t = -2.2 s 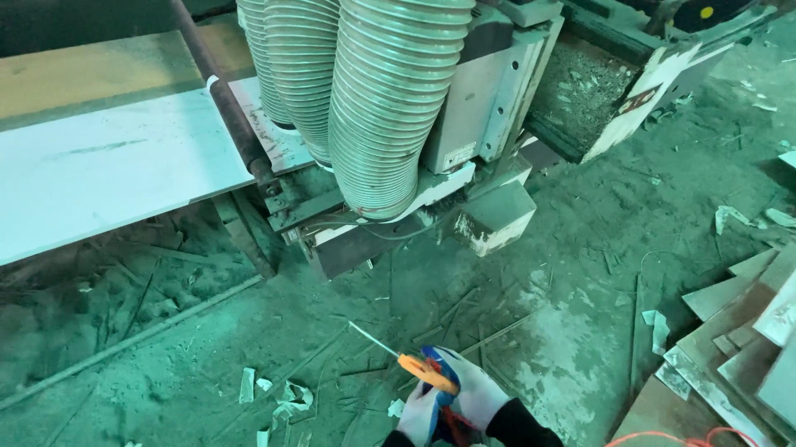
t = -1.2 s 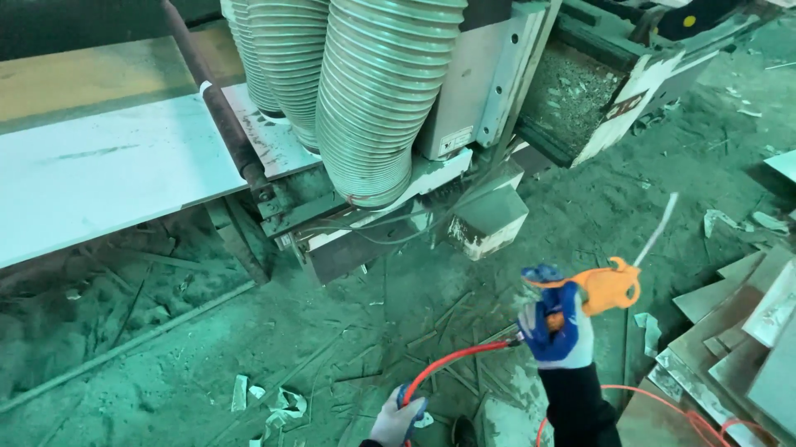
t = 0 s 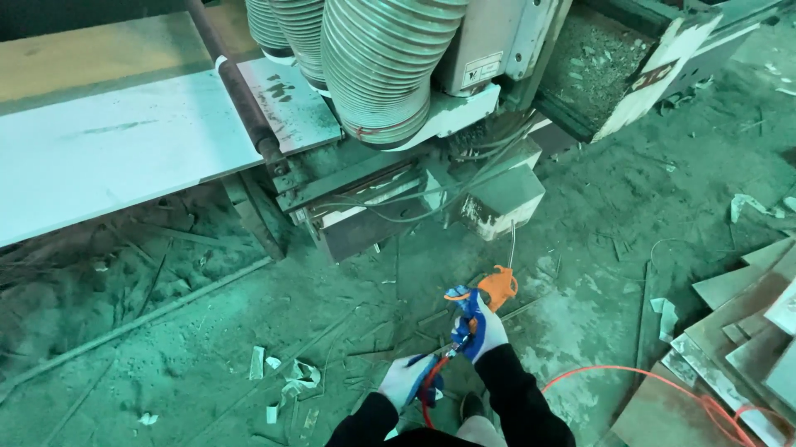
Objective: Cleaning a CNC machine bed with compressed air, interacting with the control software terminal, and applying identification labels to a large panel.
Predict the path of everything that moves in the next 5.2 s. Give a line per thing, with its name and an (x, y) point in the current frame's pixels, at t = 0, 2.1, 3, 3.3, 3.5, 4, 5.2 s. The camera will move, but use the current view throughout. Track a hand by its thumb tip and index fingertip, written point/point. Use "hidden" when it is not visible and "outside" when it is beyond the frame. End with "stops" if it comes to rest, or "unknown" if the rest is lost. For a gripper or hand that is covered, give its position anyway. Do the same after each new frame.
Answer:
left hand: (437, 357)/(442, 367) outside unknown
right hand: (468, 287)/(457, 292) (118, 408)/(128, 404) outside outside outside outside outside

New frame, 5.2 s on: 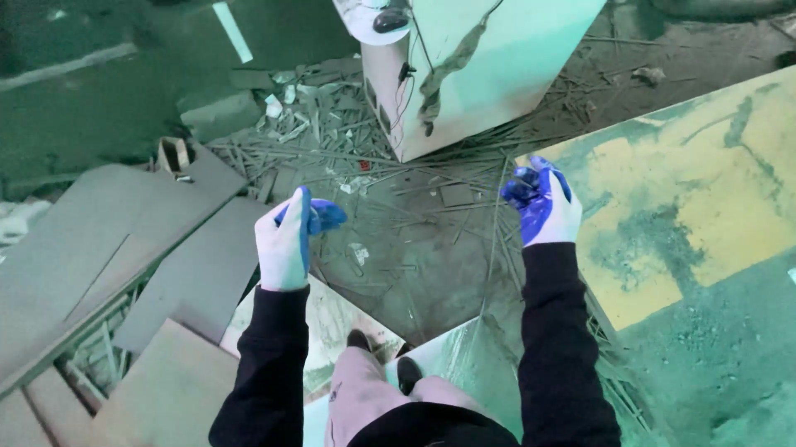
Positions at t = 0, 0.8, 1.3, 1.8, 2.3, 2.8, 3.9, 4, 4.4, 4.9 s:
left hand: (315, 191)/(323, 225) (504, 17)/(502, 41) (643, 14)/(649, 20) outside/(748, 10) outside outside outside outside outside outside
right hand: (541, 170)/(537, 164) (616, 121)/(616, 122) (666, 94)/(666, 101) (726, 85)/(739, 84) outside outside outside outside outside outside

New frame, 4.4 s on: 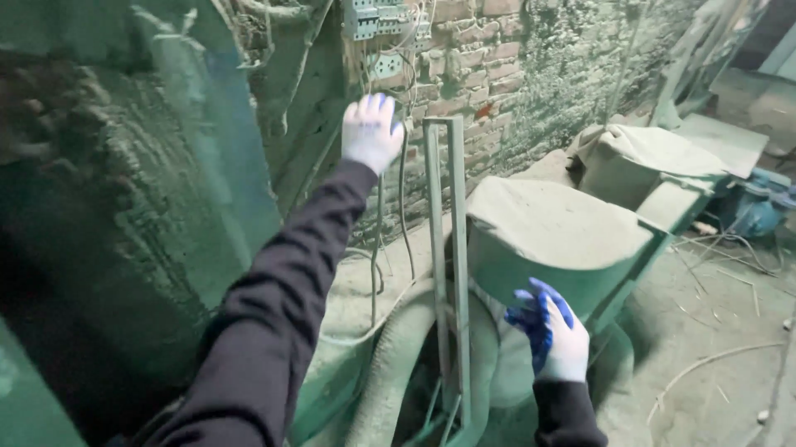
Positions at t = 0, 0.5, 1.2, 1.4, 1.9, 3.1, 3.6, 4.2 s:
left hand: (397, 114)/(388, 102) (384, 50)/(379, 41) unknown
right hand: (543, 298)/(537, 289) (567, 337)/(557, 321) unknown

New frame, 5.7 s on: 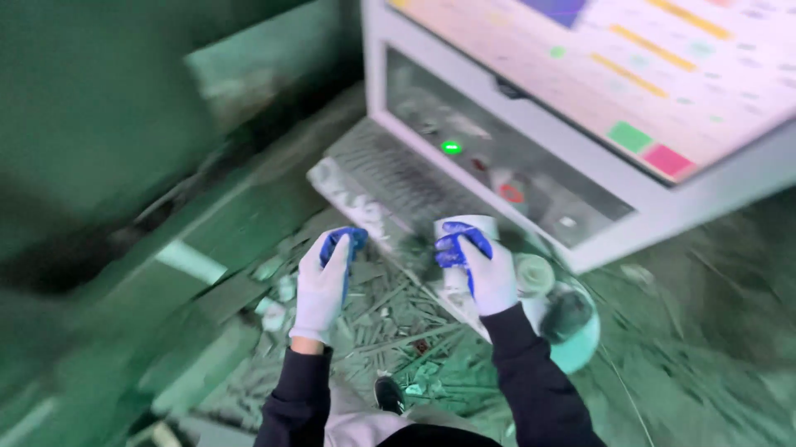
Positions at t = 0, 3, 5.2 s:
black computer mouse: (566, 317) (556, 278) (555, 281)
right hand: (459, 243)/(450, 231) (532, 274)/(565, 271) (563, 286)/(606, 293)

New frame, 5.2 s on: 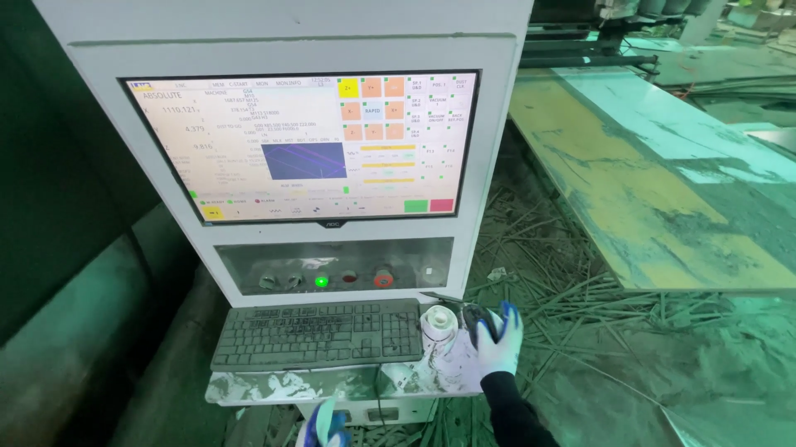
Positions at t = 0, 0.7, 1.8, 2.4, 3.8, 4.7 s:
strip of white printed labels: (325, 422) (476, 401) (509, 381) (509, 377) (492, 378) (499, 373)
left hand: (342, 416)/(330, 398) (489, 428)/(469, 376) (488, 399)/(463, 363) (498, 394)/(471, 362) (466, 393)/(457, 380) (472, 384)/(461, 370)
right hand: (490, 322)/(515, 306) (497, 371)/(480, 372) (534, 364)/(521, 366) (524, 378)/(517, 372) (522, 375)/(509, 369) (537, 369)/(524, 371)

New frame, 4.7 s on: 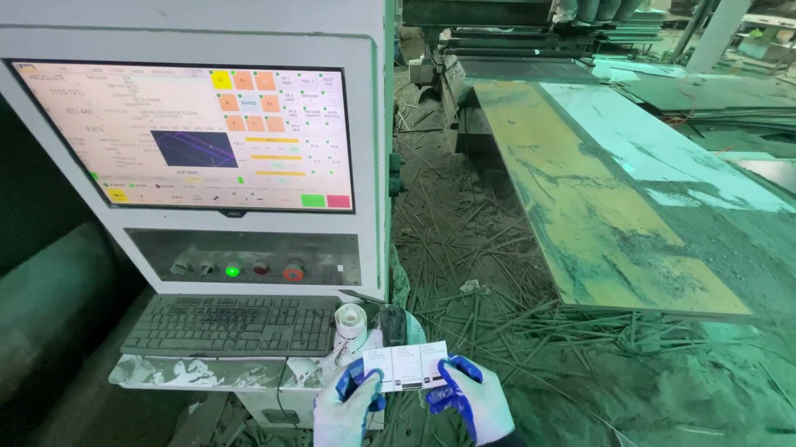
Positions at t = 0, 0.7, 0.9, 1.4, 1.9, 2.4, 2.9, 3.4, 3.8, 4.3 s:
strip of white printed labels: (405, 366) (403, 370) (402, 371) (408, 358) (414, 360) (417, 344) (381, 364) (409, 377) (408, 366) (402, 372)
left hand: (376, 376)/(371, 363) (371, 376)/(370, 366) (370, 376)/(366, 364) (373, 366)/(373, 344) (374, 371)/(375, 350) (372, 375)/(367, 334) (389, 374)/(387, 349) (389, 384)/(388, 350) (378, 369)/(370, 330) (374, 367)/(368, 331)
right hand: (441, 364)/(431, 367) (433, 370)/(428, 365) (432, 367)/(426, 363) (437, 357)/(432, 354) (444, 358)/(439, 353) (449, 352)/(445, 352) (441, 353)/(425, 343) (441, 364)/(438, 363) stops

